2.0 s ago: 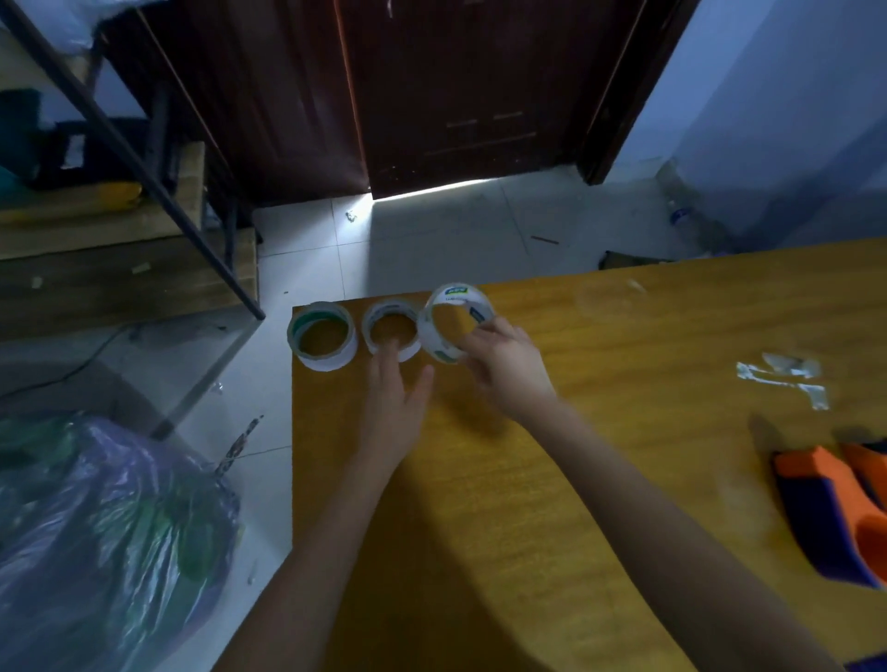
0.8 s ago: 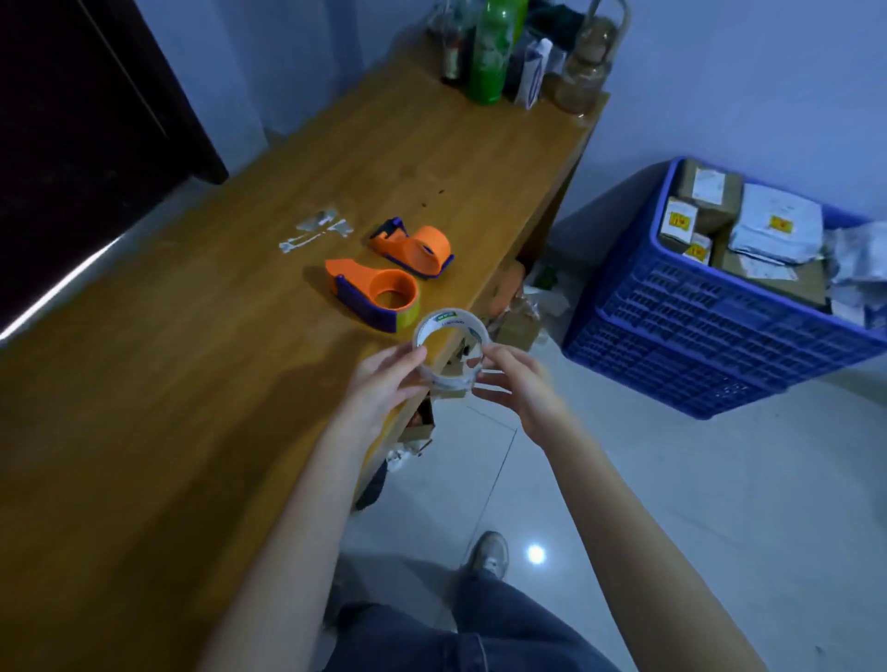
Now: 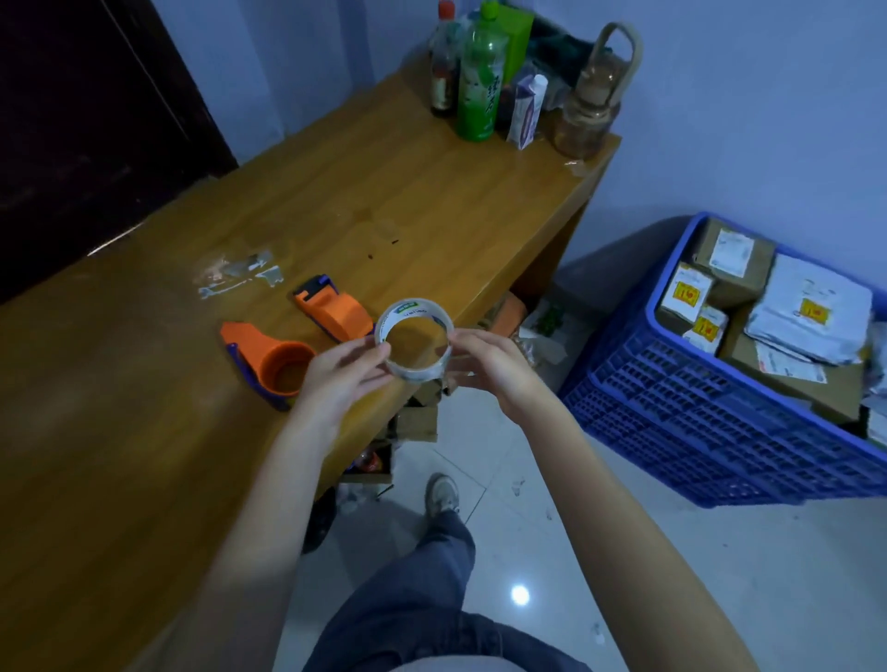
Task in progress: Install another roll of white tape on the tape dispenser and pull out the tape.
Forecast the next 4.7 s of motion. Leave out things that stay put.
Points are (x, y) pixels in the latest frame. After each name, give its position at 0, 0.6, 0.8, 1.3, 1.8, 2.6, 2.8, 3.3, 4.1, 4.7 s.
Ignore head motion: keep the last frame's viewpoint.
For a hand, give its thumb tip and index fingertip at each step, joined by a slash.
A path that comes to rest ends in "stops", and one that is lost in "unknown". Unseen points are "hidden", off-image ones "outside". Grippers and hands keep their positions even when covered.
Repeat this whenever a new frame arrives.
white tape roll with green labels: (414, 339) (376, 279) (365, 265) (373, 253) (355, 264) (362, 285) (361, 284) (362, 296) (368, 306) (374, 257)
orange and blue tape dispenser: (334, 309) (334, 309) (334, 309) (333, 319) (332, 321) (344, 307) (343, 307) (345, 313) (362, 307) (375, 299)
left hand: (390, 347)/(384, 338) (355, 286)/(348, 288) (347, 274)/(336, 276) (331, 279)/(317, 304) (334, 278)/(330, 314) (332, 280)/(345, 296) (340, 271)/(344, 301) (337, 274)/(345, 294) (348, 275)/(347, 295) (388, 255)/(364, 236)
right hand: (446, 333)/(439, 341) (396, 271)/(394, 277) (383, 258)/(383, 262) (391, 244)/(391, 256) (375, 256)/(379, 262) (371, 262)/(373, 280) (371, 263)/(394, 285) (380, 276)/(385, 284) (357, 288)/(363, 281) (375, 279)/(369, 281)

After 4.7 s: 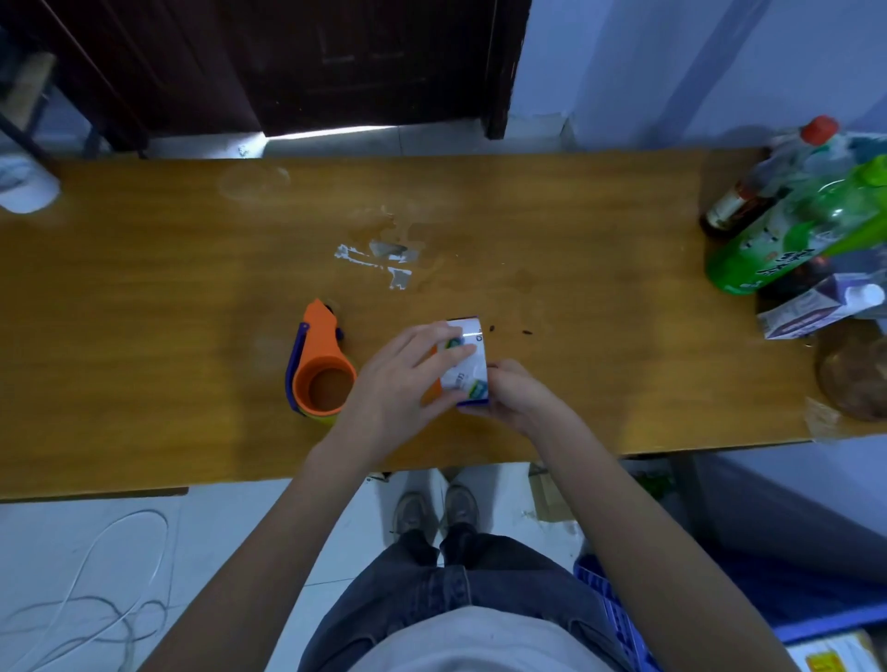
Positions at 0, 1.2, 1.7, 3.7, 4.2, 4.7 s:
white tape roll with green labels: (463, 363) (442, 387) (475, 387) (499, 381) (501, 375) (486, 373)
orange and blue tape dispenser: (455, 377) (439, 349) (458, 347) (453, 355) (456, 349) (450, 343)
left hand: (463, 388)/(464, 343) (390, 288)/(390, 312) (396, 228)/(394, 247) (437, 291)/(451, 303) (442, 333)/(438, 306) (448, 337)/(421, 291)
right hand: (455, 374)/(448, 372) (428, 378)/(430, 354) (453, 387)/(451, 349) unknown

